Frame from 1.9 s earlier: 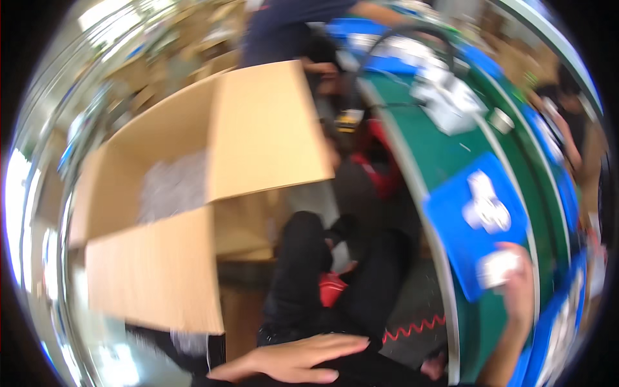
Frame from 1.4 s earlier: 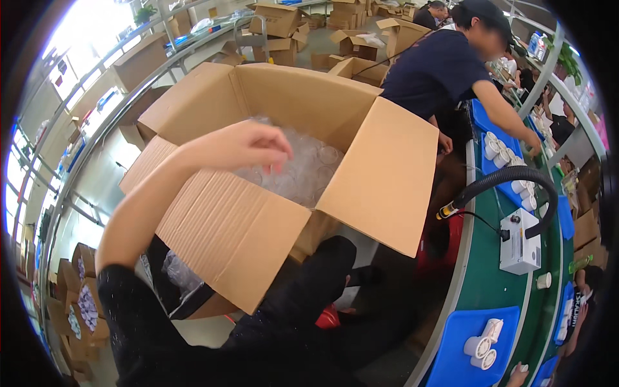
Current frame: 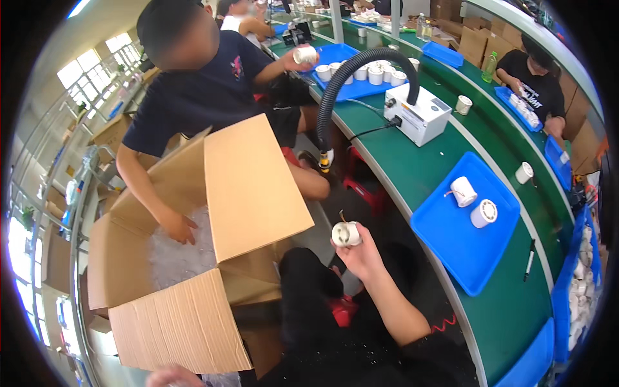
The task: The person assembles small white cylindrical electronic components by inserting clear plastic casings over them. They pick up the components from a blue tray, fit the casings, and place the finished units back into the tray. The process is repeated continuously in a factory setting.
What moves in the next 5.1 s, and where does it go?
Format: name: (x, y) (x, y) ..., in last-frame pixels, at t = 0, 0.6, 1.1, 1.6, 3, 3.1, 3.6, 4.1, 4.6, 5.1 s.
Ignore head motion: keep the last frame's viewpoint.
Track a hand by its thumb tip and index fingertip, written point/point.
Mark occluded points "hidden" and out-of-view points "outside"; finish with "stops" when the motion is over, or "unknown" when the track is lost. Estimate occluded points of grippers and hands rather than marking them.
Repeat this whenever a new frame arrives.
white cylindrical component with wire: (345, 234) (317, 186) (348, 222) (386, 268) (358, 298) (358, 299) (357, 301) (363, 297) stops
clear plastic casing: (175, 374) (298, 346) (311, 222) (335, 206) (348, 295) (349, 297) (351, 301) (360, 299) stops
left hand: (148, 382)/(166, 361) (276, 336)/(304, 336) (297, 218)/(314, 220) (320, 195)/(335, 201) (322, 279)/(347, 301) (325, 280)/(349, 302) (325, 287)/(348, 301) (352, 321)/(348, 292) (330, 295)/(344, 293) (331, 292)/(352, 294)
right hand: (357, 225)/(345, 224) (309, 191)/(313, 175) (353, 212)/(339, 216) (377, 279)/(381, 255) (357, 319)/(358, 289) (357, 321)/(358, 289) (355, 324)/(358, 291) (372, 296)/(355, 292) (359, 322)/(361, 284) (357, 316)/(366, 284)

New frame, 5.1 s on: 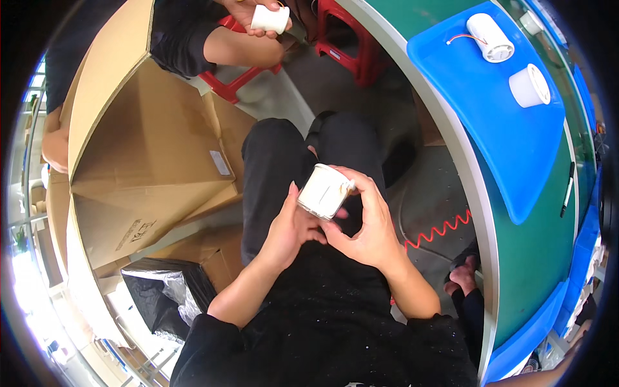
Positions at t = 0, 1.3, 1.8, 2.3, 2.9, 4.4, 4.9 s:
white cylindrical component with wire: (325, 191) (582, 171) (569, 103) hidden hidden hidden hidden
white cylindrical component with wire: (529, 86) (529, 86) (529, 86) (527, 78) (559, 107) (264, 45) (371, 159)
clear plastic casing: (322, 194) (579, 172) (569, 105) hidden hidden hidden hidden
clear plastic casing: hidden hidden hidden hidden hidden (232, 164) (267, 39)
left hand: (286, 183)/(324, 185) outside/(316, 355) (44, 301)/(51, 273) (134, 213)/(124, 192) (133, 209)/(127, 187) (198, 166)/(240, 150) (249, 31)/(268, 30)
right hand: (327, 224)/(338, 170) (562, 172)/(577, 150) (557, 95)/(573, 108) (512, 113)/(534, 87) (575, 125)/(558, 98) (259, 45)/(258, 33) (376, 146)/(360, 143)

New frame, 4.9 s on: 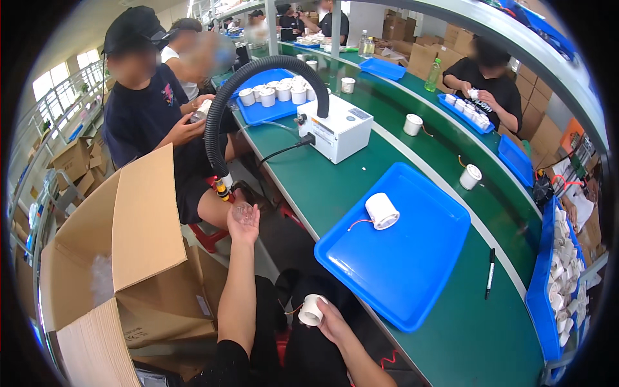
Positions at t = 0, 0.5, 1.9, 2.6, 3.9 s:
white cylindrical component with wire: (312, 310) (297, 308) (247, 331) (260, 330) (268, 331)
clear plastic casing: (242, 212) (253, 267) (229, 327) (247, 328) (263, 331)
left hand: (229, 204)/(243, 204) (237, 245)/(257, 248) (257, 337)/(262, 316) (262, 326)/(266, 312) (256, 333)/(280, 317)
right hand: (316, 300)/(307, 298) (304, 317)/(293, 289) (275, 359)/(274, 319) (283, 352)/(283, 318) (284, 354)/(293, 311)

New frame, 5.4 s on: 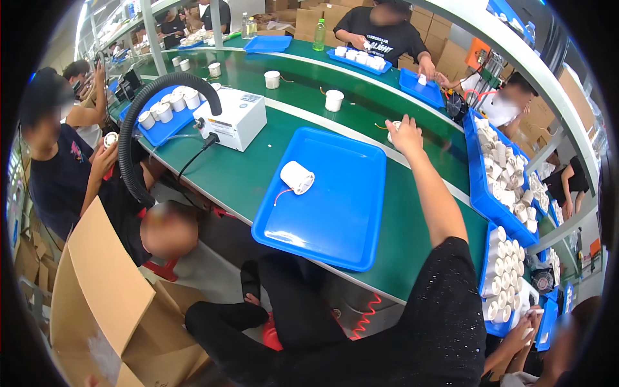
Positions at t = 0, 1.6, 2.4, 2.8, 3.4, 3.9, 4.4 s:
white cylindrical component with wire: (396, 132) (352, 127) stops
white cylindrical component with wire: (297, 177) (225, 278) (183, 240) (177, 239) (253, 281) (254, 276) (260, 294)
clear plastic casing: (395, 134) (351, 129) stops
clear plastic casing: hidden (103, 375) (173, 343) (217, 319) (184, 234) (202, 268) (226, 303)
right hand: (388, 123)/(402, 121) (230, 256)/(214, 266) (175, 237)/(174, 230) (173, 227)/(172, 229) (254, 267)/(243, 274) (255, 285)/(246, 262) (260, 306)/(247, 279)

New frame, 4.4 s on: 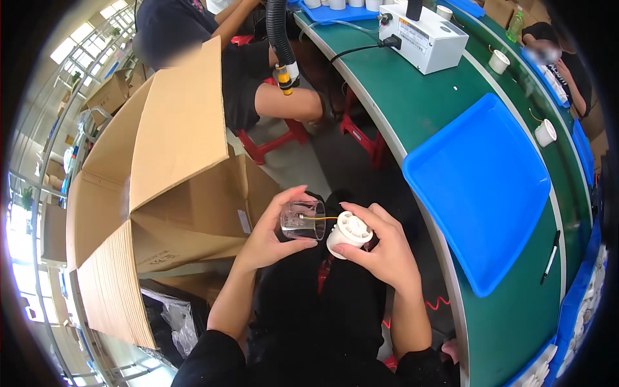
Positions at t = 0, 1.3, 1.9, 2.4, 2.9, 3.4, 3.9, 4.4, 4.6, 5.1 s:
white cylindrical component with wire: (349, 235) (319, 254) (326, 265) (337, 257) (333, 234) (359, 258) (382, 292) (509, 298) (561, 221) (556, 180)
clear plastic casing: (303, 220) (313, 254) (320, 264) (333, 258) (330, 237) (356, 261) (377, 294) (505, 300) (559, 221) (554, 180)
left hand: (314, 245)/(305, 193) (317, 272)/(317, 233) (328, 286)/(328, 249) (338, 289)/(335, 239) (300, 229)/(344, 236) (324, 252)/(346, 221) (361, 301)/(395, 267) (435, 330)/(467, 258) (374, 290)/(392, 265) (262, 330)/(269, 314)
right hand: (339, 248)/(346, 208) (329, 280)/(336, 227) (336, 292)/(342, 238) (362, 257)/(349, 238) (339, 273)/(362, 226) (358, 283)/(380, 244) (364, 314)/(408, 277) (498, 302)/(526, 262) (559, 216)/(567, 210) (552, 172)/(564, 179)

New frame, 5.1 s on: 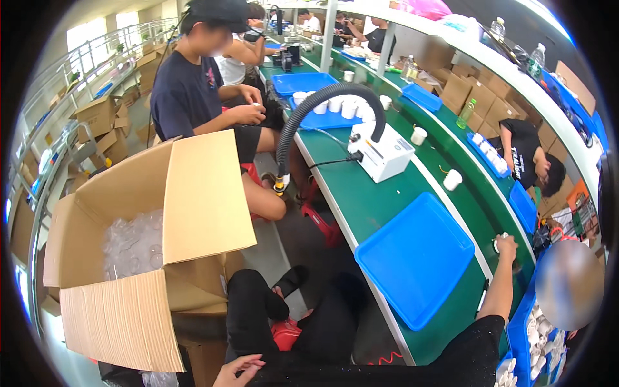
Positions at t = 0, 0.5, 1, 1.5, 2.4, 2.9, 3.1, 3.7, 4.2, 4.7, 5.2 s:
white cylindrical component with wire: (501, 243) (500, 225) stops
clear plastic casing: (499, 244) (499, 225) stops
left hand: (254, 369)/(259, 357) (256, 343)/(259, 336) (234, 352)/(235, 349) (235, 345)/(239, 351) (231, 355)/(233, 357) stops
right hand: (498, 237)/(511, 240) (330, 177)/(332, 160) (322, 111)/(334, 85) (325, 109)/(334, 95) (325, 113)/(342, 100) (324, 113)/(337, 102) (325, 114)/(336, 102) (326, 109)/(338, 100) (328, 111)/(339, 94) (327, 110)/(339, 97) (321, 99)/(339, 91)

